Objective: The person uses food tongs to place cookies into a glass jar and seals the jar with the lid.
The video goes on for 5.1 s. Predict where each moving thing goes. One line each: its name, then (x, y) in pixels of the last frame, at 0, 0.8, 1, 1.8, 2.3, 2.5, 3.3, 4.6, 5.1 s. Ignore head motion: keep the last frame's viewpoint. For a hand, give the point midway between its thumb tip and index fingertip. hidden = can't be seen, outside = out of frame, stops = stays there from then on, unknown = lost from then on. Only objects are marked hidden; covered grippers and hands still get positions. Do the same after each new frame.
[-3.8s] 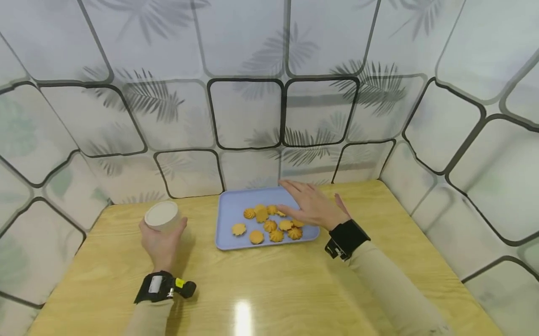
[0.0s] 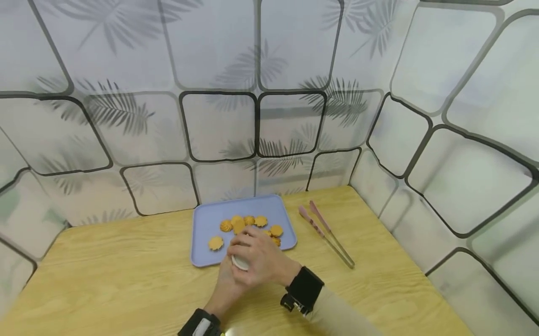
round white jar lid: (243, 259) (244, 251) (244, 253) (243, 262) (245, 264) (246, 263) (260, 248) (283, 264) (282, 266)
right hand: (230, 262) (236, 247) (237, 251) (233, 268) (236, 274) (239, 276) (257, 254) (285, 276) (319, 223)

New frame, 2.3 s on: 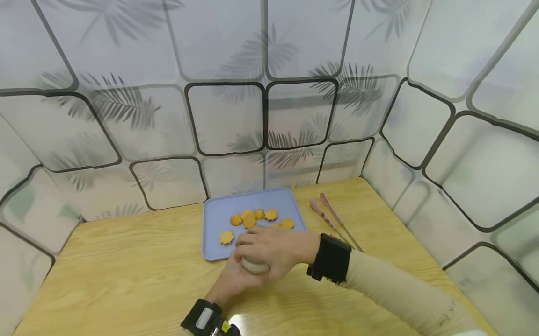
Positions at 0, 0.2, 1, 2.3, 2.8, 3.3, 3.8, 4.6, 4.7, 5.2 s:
round white jar lid: (255, 261) (256, 261) (271, 244) (295, 260) stops
pink food tongs: (338, 225) (338, 225) (338, 225) (338, 225) (338, 225) (336, 227) (310, 221) (297, 219) (297, 218) (294, 223)
right hand: (247, 270) (249, 272) (267, 251) (296, 272) (331, 217) (335, 225) (312, 220) (299, 220) stops

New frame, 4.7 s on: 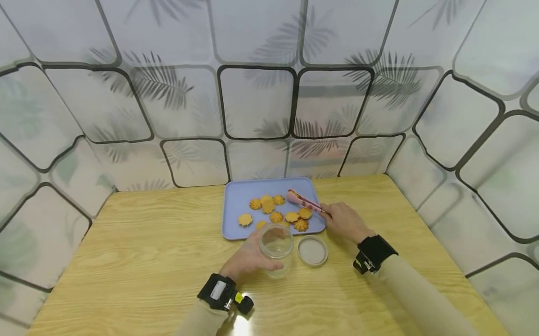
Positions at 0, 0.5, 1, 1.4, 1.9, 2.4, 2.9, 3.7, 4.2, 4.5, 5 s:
pink food tongs: (320, 209) (317, 213) (313, 231) (314, 244) (311, 248) (310, 246) (302, 215) (294, 218) (292, 219) (294, 219) (302, 222)
pale scalloped cookie: (292, 196) (288, 198) (277, 210) (274, 225) (271, 233) hidden hidden hidden hidden hidden hidden
right hand: (321, 216) (318, 215) (316, 235) (318, 248) (321, 252) (320, 251) (306, 218) (298, 220) (300, 225) (299, 223) (310, 226)

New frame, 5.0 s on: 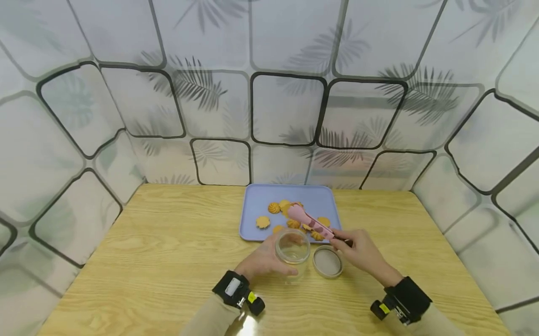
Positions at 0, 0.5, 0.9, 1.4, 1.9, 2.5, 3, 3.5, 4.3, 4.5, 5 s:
pink food tongs: (323, 230) (337, 243) (336, 253) (333, 254) (331, 254) (341, 239) (351, 239) (349, 234) (348, 232) (345, 233) (338, 238)
golden scalloped cookie: (295, 209) (298, 220) (294, 234) (291, 238) (286, 240) (289, 255) stops
round golden cookie: (323, 221) (323, 221) (323, 221) (323, 221) (323, 221) (323, 221) (323, 221) (323, 221) (323, 217) (316, 215) (305, 217)
right hand: (329, 235) (345, 249) (344, 258) (343, 261) (342, 262) (349, 247) (357, 243) (356, 239) (356, 236) (353, 238) (346, 244)

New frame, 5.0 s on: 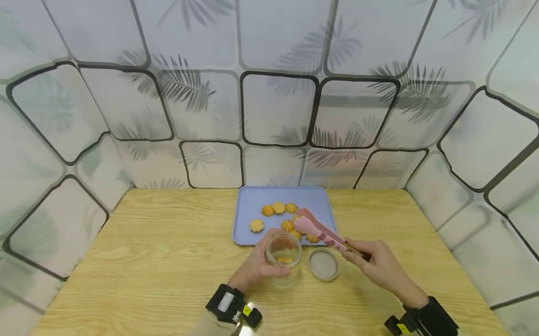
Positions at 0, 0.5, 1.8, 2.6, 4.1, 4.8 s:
pink food tongs: (334, 240) (326, 254) (325, 252) (333, 239) (331, 235) (329, 240)
round golden cookie: (299, 220) (285, 239) (285, 241) hidden hidden hidden
pale scalloped cookie: (303, 226) (303, 226) (303, 226) (303, 226) (304, 218) (296, 214)
right hand: (341, 246) (337, 259) (334, 257) (340, 243) (337, 238) (336, 246)

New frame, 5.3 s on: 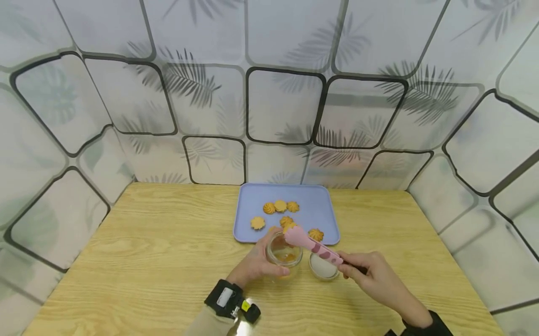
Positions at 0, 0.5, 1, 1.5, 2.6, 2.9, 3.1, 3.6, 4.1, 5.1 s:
pink food tongs: (327, 254) (325, 257) (325, 257) (324, 250) (338, 245) (338, 243) (339, 244) (335, 242) (329, 253) (325, 261)
pale scalloped cookie: (290, 230) (285, 236) (283, 241) hidden hidden hidden hidden hidden hidden hidden
browned ridged cookie: (316, 235) (316, 235) (316, 235) (316, 235) (316, 235) (312, 226) (311, 225) (304, 222) (287, 228) (280, 245)
right hand: (336, 259) (334, 263) (335, 262) (334, 256) (347, 252) (348, 250) (348, 249) (343, 248) (339, 261) (334, 267)

